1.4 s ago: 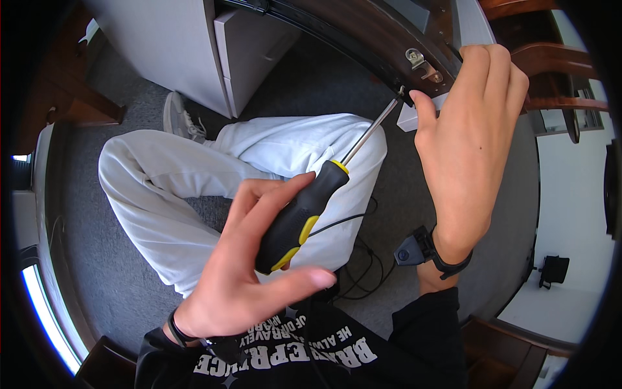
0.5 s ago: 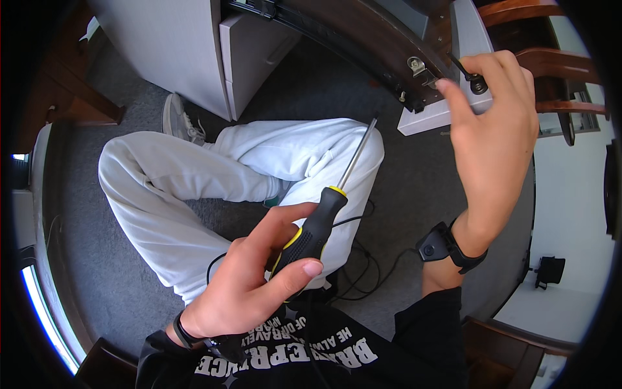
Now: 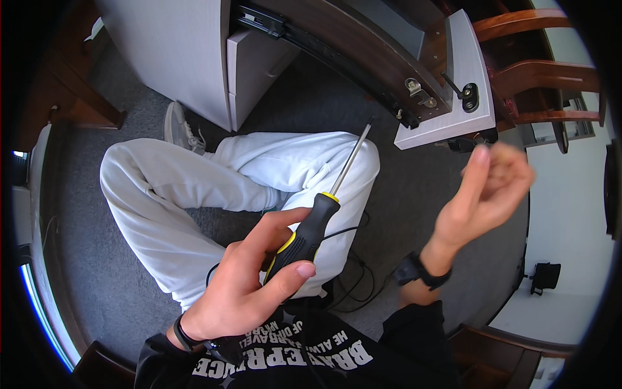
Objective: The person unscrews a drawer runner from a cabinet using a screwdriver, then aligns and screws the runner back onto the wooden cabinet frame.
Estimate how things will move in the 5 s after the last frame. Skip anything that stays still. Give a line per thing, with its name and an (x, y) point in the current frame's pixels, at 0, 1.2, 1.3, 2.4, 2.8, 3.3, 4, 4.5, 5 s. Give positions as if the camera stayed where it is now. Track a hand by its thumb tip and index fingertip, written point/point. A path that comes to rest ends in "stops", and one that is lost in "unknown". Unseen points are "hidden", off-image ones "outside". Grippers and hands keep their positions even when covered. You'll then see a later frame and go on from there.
black and yellow screwdriver: (326, 204) (339, 204) (339, 203) (328, 200) (329, 203) (276, 229) (354, 137) (280, 153) (204, 187)
small brass screw: (399, 115) (400, 111) (399, 111) (394, 112) (391, 113) (392, 113) (390, 116) (332, 129) (263, 148)
left hand: (309, 267)/(301, 218) (332, 254)/(315, 212) (328, 254)/(314, 211) (316, 258)/(304, 200) (305, 239)/(309, 199) (310, 250)/(291, 225) (383, 123)/(376, 110) (318, 138)/(313, 135) (235, 166)/(233, 164)
right hand: (472, 143)/(488, 143) (433, 140)/(391, 158) (434, 139)/(391, 157) (433, 143)/(390, 160) (432, 143)/(389, 159) (432, 142)/(389, 158) (428, 142)/(385, 160) (433, 146)/(391, 162) (423, 152)/(380, 164)

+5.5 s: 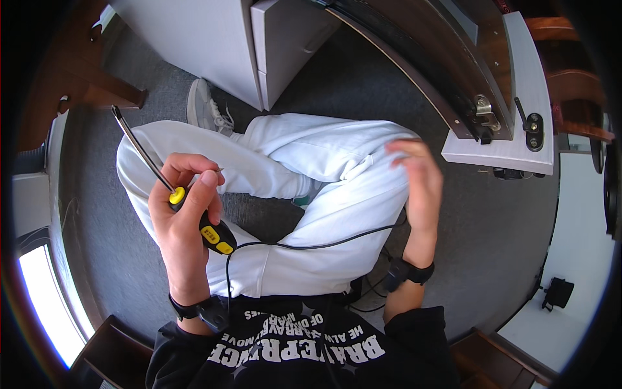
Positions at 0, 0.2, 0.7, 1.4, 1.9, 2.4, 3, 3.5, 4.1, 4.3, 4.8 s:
black and yellow screwdriver: (180, 198) (177, 200) (157, 208) (169, 209) (260, 203) (311, 178) (387, 150) (398, 151) (405, 141) (410, 141) (421, 146)
small brass screw: (220, 170) (216, 172) (192, 181) (208, 181) (320, 188) (379, 168) (447, 139) (449, 133) (456, 121) (459, 120) (464, 120)
left hand: (211, 171)/(213, 166) (201, 173)/(205, 171) (181, 184)/(185, 177) (203, 190)/(202, 180) (317, 198)/(309, 187) (375, 178)/(366, 169) (437, 147)/(432, 134) (440, 142)/(436, 129) (445, 133)/(441, 120) (450, 131)/(446, 119) (453, 132)/(452, 120)
right hand: (412, 157)/(399, 143) (346, 156)/(354, 136) (324, 118)/(335, 102) (356, 142)/(359, 117) (428, 161)/(412, 140) (463, 159)/(433, 150) (473, 163)/(444, 152) (471, 165)/(442, 155) (477, 160)/(447, 149) stops

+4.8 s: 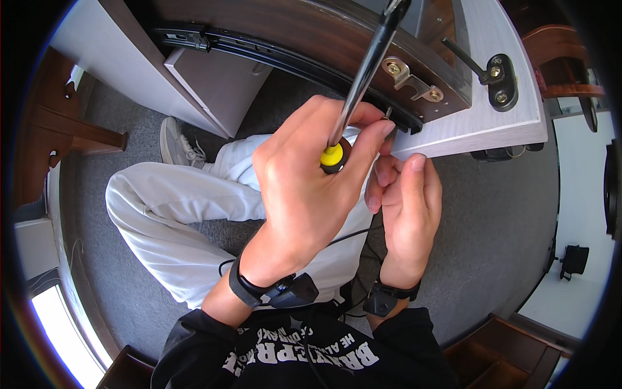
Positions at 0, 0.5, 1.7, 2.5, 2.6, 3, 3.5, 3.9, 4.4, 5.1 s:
black and yellow screwdriver: (333, 156) (336, 162) (358, 164) (351, 171) (355, 168) (374, 164) (381, 162) (283, 227) (277, 233) (284, 254)
left hand: (372, 130)/(366, 118) (367, 132)/(363, 122) (379, 131)/(372, 120) (375, 134)/(369, 126) (375, 135)/(367, 129) (380, 134)/(371, 131) (369, 132)/(378, 123) (287, 246)/(289, 211) (278, 256)/(283, 200) (268, 292)/(272, 212)
right hand: (416, 153)/(383, 151) (413, 154)/(379, 153) (417, 152)/(382, 149) (420, 151)/(381, 148) (421, 152)/(382, 148) (421, 154)/(384, 136) (418, 152)/(384, 139) (424, 153)/(382, 148) (430, 151)/(384, 147) (433, 153)/(388, 149)

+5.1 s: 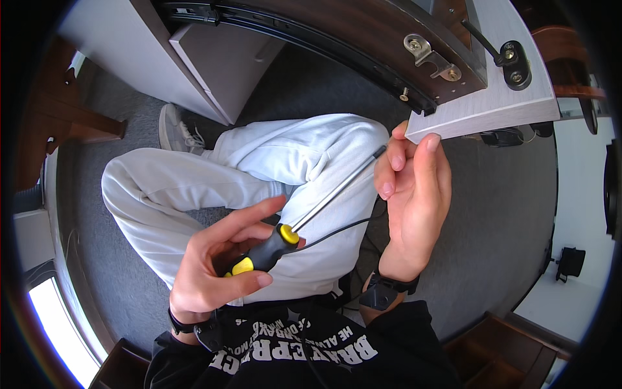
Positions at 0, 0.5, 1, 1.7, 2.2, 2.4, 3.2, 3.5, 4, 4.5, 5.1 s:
black and yellow screwdriver: (285, 237) (292, 222) (312, 223) (323, 220) (313, 215) (314, 223) (322, 226) (328, 229) (327, 224) (334, 230) (349, 230)
left hand: (267, 278)/(272, 194) (270, 260)/(285, 197) (286, 265)/(302, 196) (299, 263)/(313, 198) (274, 270)/(284, 181) (229, 280)/(293, 187) (260, 281)/(303, 197) (262, 287)/(299, 196) (279, 284)/(305, 277) (302, 321)/(298, 270) (347, 333)/(308, 249)
right hand: (440, 133)/(394, 130) (439, 133)/(392, 129) (437, 133)/(391, 132) (435, 131)/(392, 129) (429, 130)/(391, 130) (430, 132)/(391, 132) (439, 134)/(392, 130) (437, 135)/(393, 132) (427, 134)/(390, 133) stops

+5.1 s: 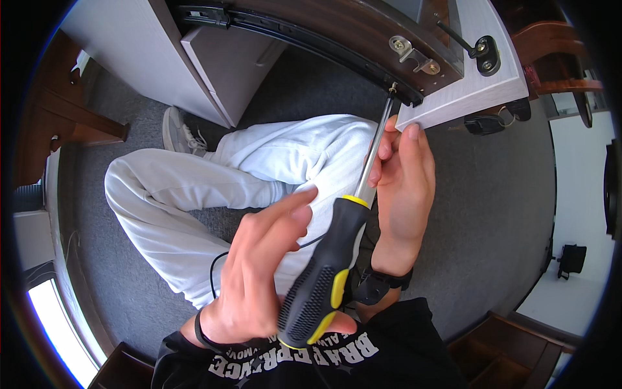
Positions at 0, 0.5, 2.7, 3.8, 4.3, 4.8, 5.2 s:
black and yellow screwdriver: (351, 211) (345, 209) (356, 212) (327, 197) (340, 228) (315, 214) (330, 206)
left hand: (351, 318)/(313, 225) (346, 330)/(319, 247) (348, 223)/(360, 241) (269, 236)/(330, 179) (265, 281)/(331, 218) (282, 304)/(299, 210) (297, 287)/(310, 203)
right hand: (418, 123)/(391, 130) (418, 122)/(387, 125) (443, 126)/(389, 123) (432, 123)/(395, 122) (433, 126)/(396, 125) (447, 126)/(393, 127) (446, 124)/(392, 126)

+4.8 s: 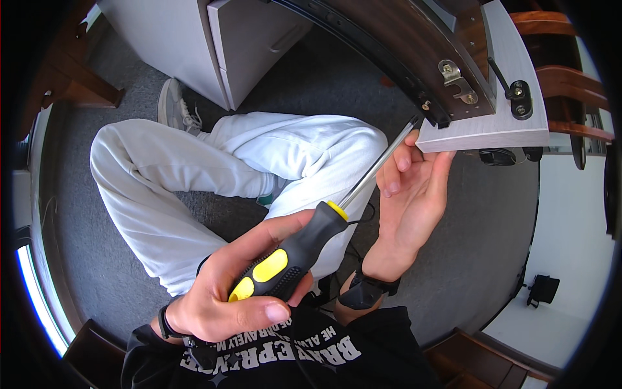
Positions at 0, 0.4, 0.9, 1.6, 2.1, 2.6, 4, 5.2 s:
black and yellow screwdriver: (330, 218) (348, 211) (360, 214) (369, 217) (364, 209) (365, 204) (376, 209) (356, 198)
small brass screw: (426, 106) (426, 106) (423, 105) (425, 105) (425, 104) (421, 102) (423, 99) (414, 88)
left hand: (295, 311)/(307, 210) (314, 294)/(320, 204) (338, 301)/(330, 204) (340, 284)/(339, 213) (312, 274)/(356, 249) (341, 275)/(358, 239) (327, 318)/(326, 294) (317, 325)/(291, 242)
right hand: (460, 150)/(410, 142) (459, 149)/(409, 141) (460, 148)/(409, 141) (459, 152)/(411, 141) (458, 149)/(411, 137) (412, 203)/(345, 204) (323, 301)/(349, 250) (337, 266)/(303, 241)

